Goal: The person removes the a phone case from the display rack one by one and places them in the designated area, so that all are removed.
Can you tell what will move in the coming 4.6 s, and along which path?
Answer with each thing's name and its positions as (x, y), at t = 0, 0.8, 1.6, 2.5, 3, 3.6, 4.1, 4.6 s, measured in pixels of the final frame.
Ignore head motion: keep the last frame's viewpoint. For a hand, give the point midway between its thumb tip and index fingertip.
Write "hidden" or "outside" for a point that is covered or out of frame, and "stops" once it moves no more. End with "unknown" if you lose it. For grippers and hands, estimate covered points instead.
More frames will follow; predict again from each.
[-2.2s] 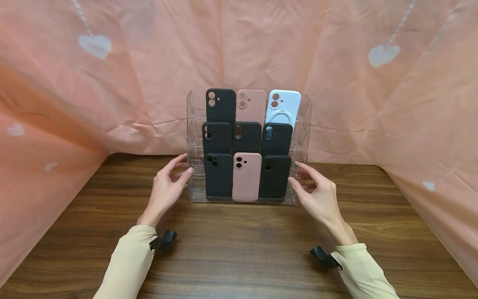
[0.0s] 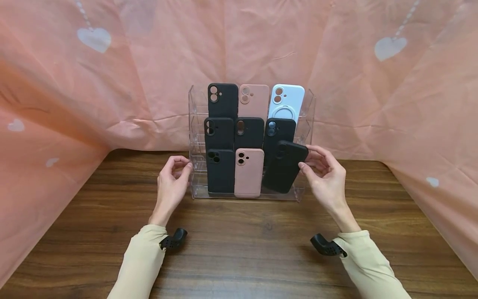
black phone case: (285, 167) (274, 184) (250, 205) (228, 221) (223, 223) (217, 225) (216, 229) (216, 230)
right hand: (308, 157) (296, 170) (269, 186) (243, 198) (237, 199) (233, 206) (232, 210) (233, 211)

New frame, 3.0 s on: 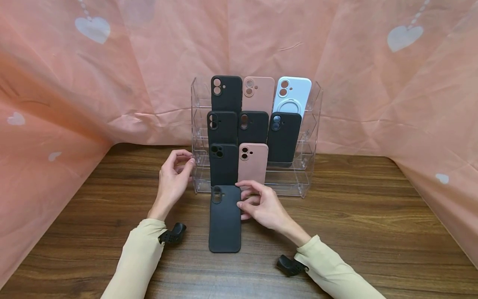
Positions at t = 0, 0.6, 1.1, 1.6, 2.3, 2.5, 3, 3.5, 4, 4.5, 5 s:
black phone case: (226, 219) (220, 221) (219, 225) stops
right hand: (240, 196) (236, 202) (235, 206) (236, 207) (242, 200) (247, 194) (267, 173) (277, 161) (273, 157) stops

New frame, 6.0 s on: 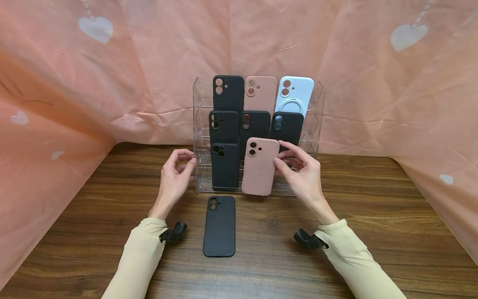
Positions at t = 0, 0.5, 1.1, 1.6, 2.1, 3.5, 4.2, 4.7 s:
pink phone case: (260, 167) (261, 177) (259, 194) (256, 205) (254, 212) (252, 226) stops
right hand: (281, 152) (282, 161) (277, 174) (273, 184) (269, 193) (265, 208) stops

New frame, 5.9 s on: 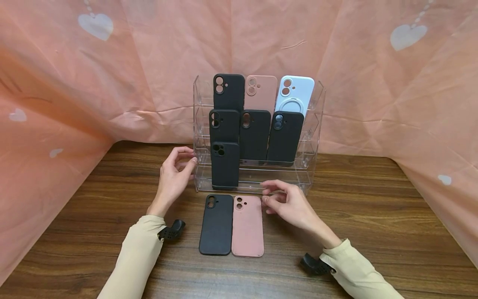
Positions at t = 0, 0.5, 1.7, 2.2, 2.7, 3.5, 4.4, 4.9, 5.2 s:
dark navy phone case: (226, 164) (226, 164) (226, 164) (226, 164) (225, 165) (225, 164) (236, 162) (241, 168) (243, 176)
right hand: (267, 193) (264, 173) (249, 159) (245, 157) (242, 156) (241, 153) (256, 148) (261, 153) (264, 159)

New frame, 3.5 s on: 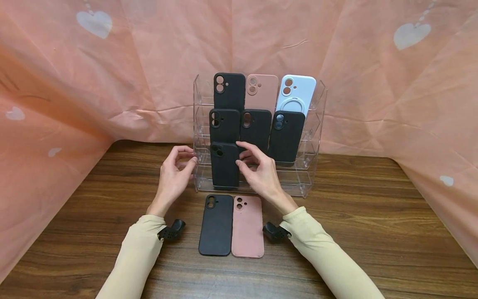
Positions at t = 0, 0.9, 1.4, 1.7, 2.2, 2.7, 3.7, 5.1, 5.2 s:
dark navy phone case: (226, 164) (236, 162) (241, 168) (244, 176) (252, 185) (256, 193) (273, 212) (281, 223) (281, 224)
right hand: (241, 153) (257, 148) (262, 154) (265, 159) (272, 167) (276, 173) (292, 189) (296, 204) (295, 206)

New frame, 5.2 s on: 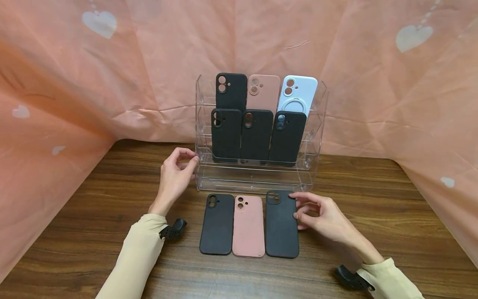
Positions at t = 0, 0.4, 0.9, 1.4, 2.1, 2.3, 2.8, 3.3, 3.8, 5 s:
right hand: (296, 206) (294, 209) (292, 210) (295, 207) (306, 189) (312, 179) (321, 155) (319, 137) (314, 130) (309, 121)

